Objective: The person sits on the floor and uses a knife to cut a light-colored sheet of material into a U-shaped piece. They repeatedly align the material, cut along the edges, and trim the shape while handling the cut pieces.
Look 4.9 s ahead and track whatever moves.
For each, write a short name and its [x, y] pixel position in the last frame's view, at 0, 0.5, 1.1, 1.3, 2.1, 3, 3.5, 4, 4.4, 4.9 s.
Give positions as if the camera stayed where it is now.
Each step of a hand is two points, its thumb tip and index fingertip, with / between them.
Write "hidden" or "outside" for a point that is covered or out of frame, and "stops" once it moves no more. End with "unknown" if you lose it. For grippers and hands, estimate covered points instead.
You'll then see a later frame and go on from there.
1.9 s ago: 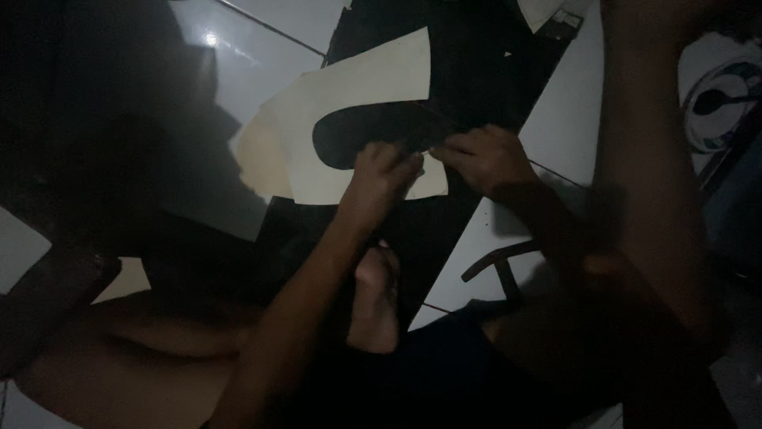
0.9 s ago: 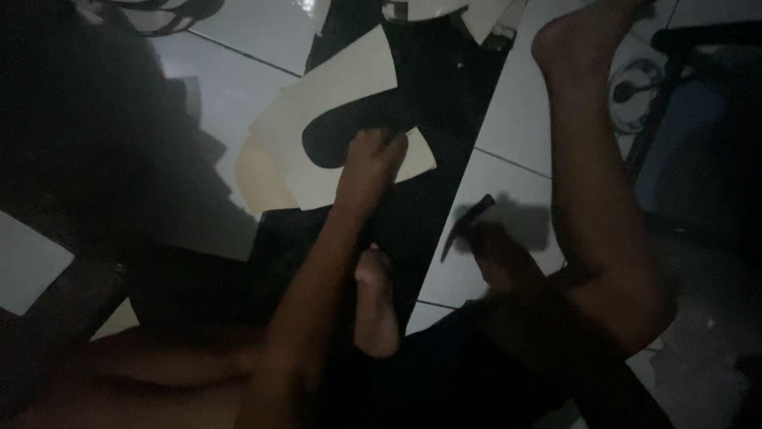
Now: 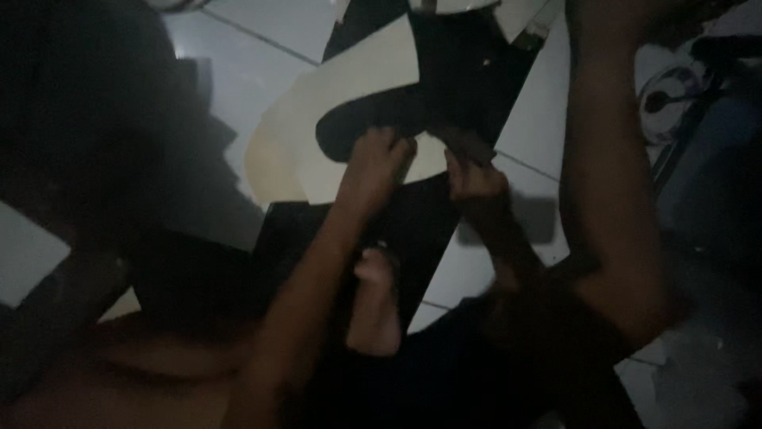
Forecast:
cream U-shaped sheet: [307, 141] [305, 145] [304, 145] [307, 140] [308, 136] [306, 131] [312, 130] [312, 132] [308, 134] [328, 132]
small dark hammer: [462, 145] [464, 141] [446, 154] [454, 144] [446, 154] [430, 160] [419, 165] [405, 172] [405, 172] [448, 160]
left hand: [404, 159]/[409, 145] [403, 158]/[406, 150] [401, 161]/[396, 147] [398, 163]/[400, 151] [387, 166]/[387, 158] [375, 171]/[374, 163] [369, 176]/[368, 161] [364, 177]/[363, 166] [357, 181]/[357, 173] [388, 171]/[378, 165]
right hand: [450, 162]/[450, 154] [443, 162]/[443, 154] [435, 170]/[436, 161] [439, 166]/[439, 154] outside unknown

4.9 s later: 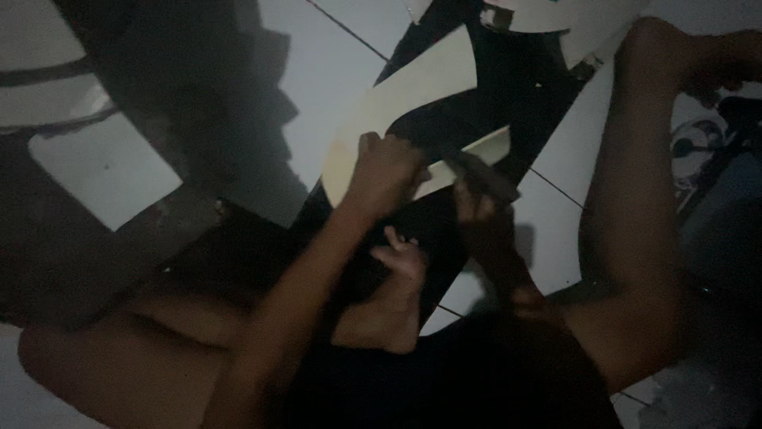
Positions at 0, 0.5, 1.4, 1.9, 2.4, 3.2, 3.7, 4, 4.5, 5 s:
cream U-shaped sheet: [374, 129] [396, 158] [394, 158] [394, 160] [391, 160] [391, 162] [396, 163] [395, 165] [440, 181] [429, 182]
small dark hammer: [482, 175] [479, 170] [475, 171] [464, 177] [469, 172] [453, 188] [449, 189] [446, 188] [491, 189] [473, 192]
left hand: [424, 176]/[415, 169] [433, 177]/[436, 163] [427, 175]/[430, 170] [426, 178]/[423, 167] [422, 177]/[423, 171] [416, 179]/[418, 169] [412, 176]/[414, 172] [411, 177]/[413, 164] [450, 187]/[448, 175] [417, 183]/[414, 175]
right hand: [462, 195]/[460, 184] [467, 177]/[466, 162] [472, 169]/[495, 149] outside outside outside [508, 138]/[524, 128] [441, 204]/[443, 192] [478, 198]/[478, 181] [464, 203]/[463, 182]

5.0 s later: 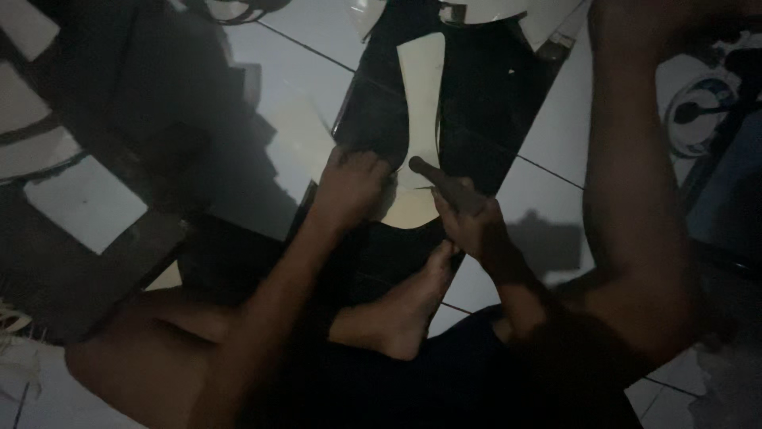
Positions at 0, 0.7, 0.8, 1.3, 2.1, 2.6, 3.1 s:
small dark hammer: [445, 185] [442, 165] [444, 165] [437, 170] [438, 173] [436, 179] [425, 187]
left hand: [391, 184]/[387, 176] [396, 176]/[401, 169] [395, 177]/[402, 170] [395, 180]/[401, 172] [391, 182]/[395, 177] [382, 184]/[388, 178] [387, 186]/[387, 175]
right hand: [439, 197]/[434, 177] [428, 179]/[427, 167] [430, 177]/[430, 165] [431, 182]/[431, 173] [429, 191]/[431, 177] [435, 202]/[426, 183] [417, 201]/[416, 185]

